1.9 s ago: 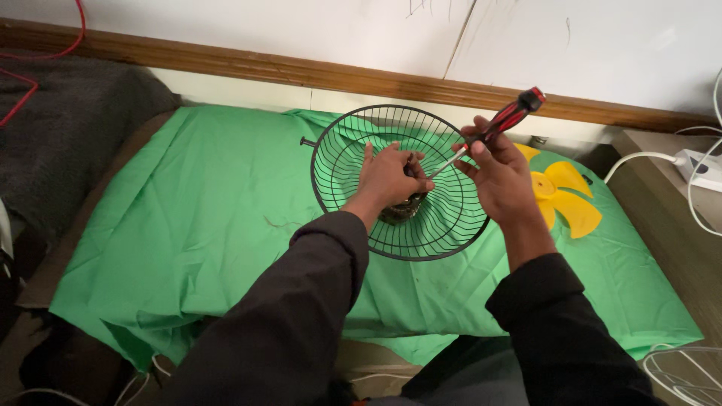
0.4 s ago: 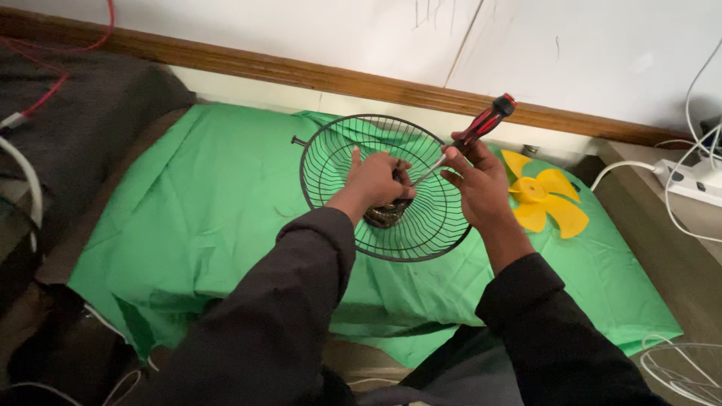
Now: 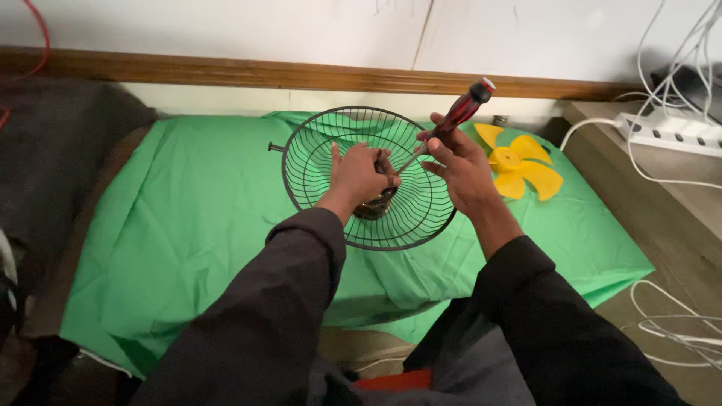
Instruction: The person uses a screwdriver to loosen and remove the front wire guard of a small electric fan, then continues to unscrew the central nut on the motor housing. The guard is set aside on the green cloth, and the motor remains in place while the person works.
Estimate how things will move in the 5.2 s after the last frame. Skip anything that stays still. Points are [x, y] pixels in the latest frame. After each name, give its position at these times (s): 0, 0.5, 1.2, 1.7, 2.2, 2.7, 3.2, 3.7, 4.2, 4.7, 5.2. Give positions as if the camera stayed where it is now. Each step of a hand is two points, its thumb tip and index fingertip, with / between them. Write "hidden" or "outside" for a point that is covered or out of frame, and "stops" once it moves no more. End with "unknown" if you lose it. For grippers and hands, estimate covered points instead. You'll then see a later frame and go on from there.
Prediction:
red and black screwdriver: [444, 127] [450, 119] [451, 117] [454, 119] [485, 127] [480, 146] [495, 132] [447, 132] [432, 141] [464, 134] [460, 128]
black wire fan guard: [371, 178] [371, 178] [371, 178] [371, 178] [371, 178] [376, 177] [354, 117] [192, 134] [205, 165] stops
metal fan motor: [372, 201] [372, 201] [372, 201] [372, 201] [372, 201] [372, 201] [372, 201] [372, 201] [372, 201] [389, 176] [396, 183]
left hand: [399, 180]/[391, 167] [402, 174]/[394, 172] [408, 175]/[397, 152] [410, 176]/[399, 167] [326, 126]/[312, 97] [314, 159]/[325, 168] [262, 124]/[297, 130] [191, 186]/[200, 173] [254, 155]/[272, 166] [404, 188]/[365, 146] [414, 174]/[392, 149]
right hand: [432, 142]/[433, 119] [438, 136]/[437, 114] [434, 130]/[440, 126] [433, 128]/[444, 125] [475, 121]/[476, 127] [476, 136]/[481, 141] [513, 118]/[505, 128] [436, 126]/[434, 123] [417, 140]/[413, 136] [450, 130]/[449, 130] [444, 126]/[441, 127]

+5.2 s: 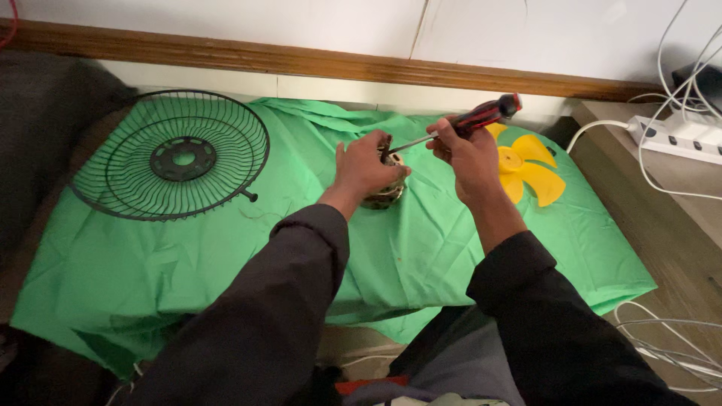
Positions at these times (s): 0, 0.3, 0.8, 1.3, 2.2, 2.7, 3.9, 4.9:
red and black screwdriver: [460, 125] [447, 114] [441, 102] [442, 102] [429, 99] [432, 102] [437, 102] [439, 108]
metal fan motor: [385, 183] [384, 187] [382, 183] [381, 186] [373, 183] [371, 185] [374, 186] [365, 189]
left hand: [408, 173]/[387, 144] [406, 179]/[387, 155] [404, 178]/[385, 151] [405, 184]/[384, 151] [400, 187]/[380, 154] [385, 154]/[376, 150] [401, 162]/[381, 161] [394, 191]/[387, 168]
right hand: [443, 122]/[439, 124] [428, 118]/[434, 121] [423, 97]/[447, 84] [437, 95]/[495, 39] [419, 86]/[462, 35] [430, 95]/[472, 45] [456, 83]/[477, 39] [449, 94]/[475, 42]

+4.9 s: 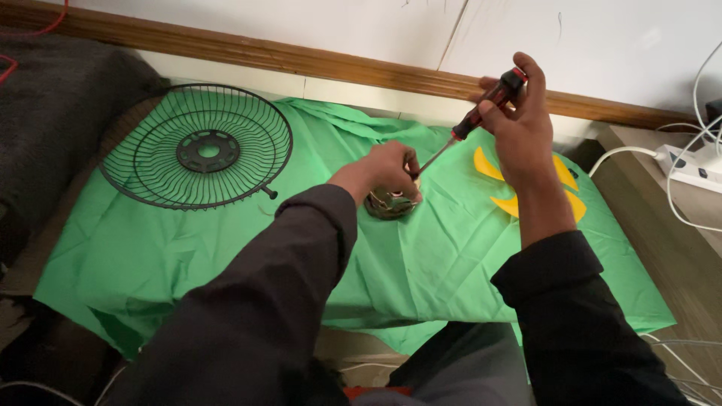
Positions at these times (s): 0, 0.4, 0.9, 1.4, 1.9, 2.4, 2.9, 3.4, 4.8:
red and black screwdriver: [473, 120] [480, 120] [479, 121] [486, 126] [480, 122] [484, 124] [478, 120] [472, 119] [482, 122]
metal fan motor: [393, 194] [399, 189] stops
left hand: [418, 199]/[412, 175] [410, 204]/[410, 169] [428, 175]/[410, 171] [428, 175]/[411, 170] [427, 178]/[412, 172] [426, 177]/[411, 171] [429, 184]/[409, 171] [422, 175]/[407, 169] [424, 173]/[408, 169]
right hand: [484, 107]/[515, 58] [493, 106]/[531, 66] [478, 95]/[518, 59] [492, 107]/[527, 80] [491, 106]/[524, 71] [493, 99]/[524, 69] [482, 103]/[520, 58] [479, 111]/[518, 62] [474, 129]/[477, 108]

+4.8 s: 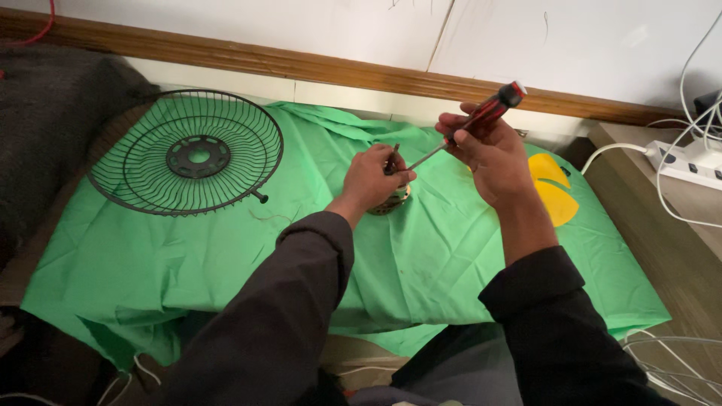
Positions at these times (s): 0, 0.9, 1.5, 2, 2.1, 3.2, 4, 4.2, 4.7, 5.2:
red and black screwdriver: [469, 125] [471, 125] [466, 125] [468, 125] [466, 125] [487, 139] [463, 152] stops
left hand: [414, 176]/[397, 173] [415, 174]/[398, 172] [414, 193]/[398, 171] [413, 195]/[398, 173] [414, 195]/[398, 173] [389, 219]/[374, 151] [383, 215]/[373, 152] [386, 219]/[371, 155] [390, 212]/[392, 156] [392, 213]/[394, 157]
right hand: [461, 133]/[464, 111] [459, 133]/[460, 116] [457, 136]/[460, 113] [456, 138]/[459, 114] [442, 133]/[452, 124] [478, 134]/[479, 135] [443, 159]/[452, 148] [438, 162]/[449, 153] stops

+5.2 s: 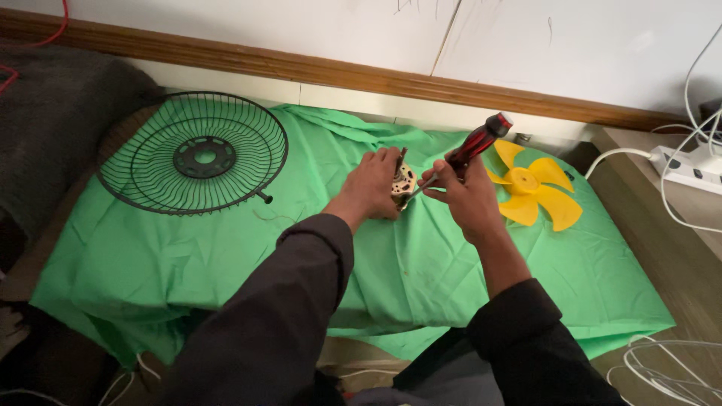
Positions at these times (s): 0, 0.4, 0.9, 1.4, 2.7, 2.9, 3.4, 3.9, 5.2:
red and black screwdriver: [460, 157] [461, 161] [455, 149] [457, 143] [472, 138] [470, 144] [472, 148] [465, 146] [481, 152]
left hand: [394, 216]/[396, 161] [402, 207]/[397, 160] [394, 207]/[391, 160] [416, 191]/[407, 165] [409, 199]/[387, 152] [410, 197]/[385, 151] [408, 194]/[394, 165] [405, 194]/[390, 185] [415, 195]/[387, 164]
right hand: [440, 163]/[446, 161] [441, 171]/[446, 164] [433, 162]/[442, 154] [436, 156]/[443, 151] [478, 142]/[491, 115] [466, 132]/[491, 127] [467, 129]/[480, 135] [457, 135]/[479, 135] [490, 138]/[493, 136]

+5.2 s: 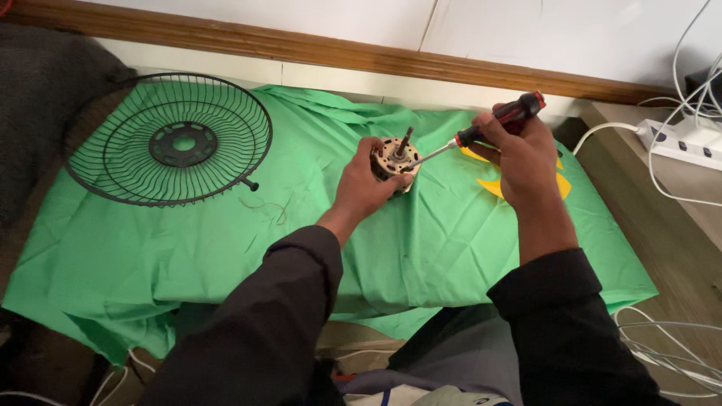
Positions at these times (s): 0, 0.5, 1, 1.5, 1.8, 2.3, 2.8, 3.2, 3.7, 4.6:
red and black screwdriver: [478, 131] [498, 131] [500, 135] [502, 136] [502, 136] [501, 135] [492, 133] [498, 135] [498, 140] [481, 128]
left hand: [410, 177]/[380, 146] [397, 173]/[381, 157] [400, 180]/[379, 159] [392, 176]/[376, 147] [390, 169]/[376, 147] [381, 162]/[370, 142] [382, 162]/[375, 145] [380, 161]/[373, 146] [378, 158]/[372, 150] [397, 168]/[389, 153]
right hand: [488, 116]/[491, 114] [515, 114]/[519, 117] [516, 116]/[521, 118] [516, 118]/[520, 121] [516, 118]/[519, 121] [517, 121]/[524, 124] [500, 122]/[508, 122] [514, 120]/[518, 121] [509, 126]/[516, 128] [485, 121]/[540, 89]

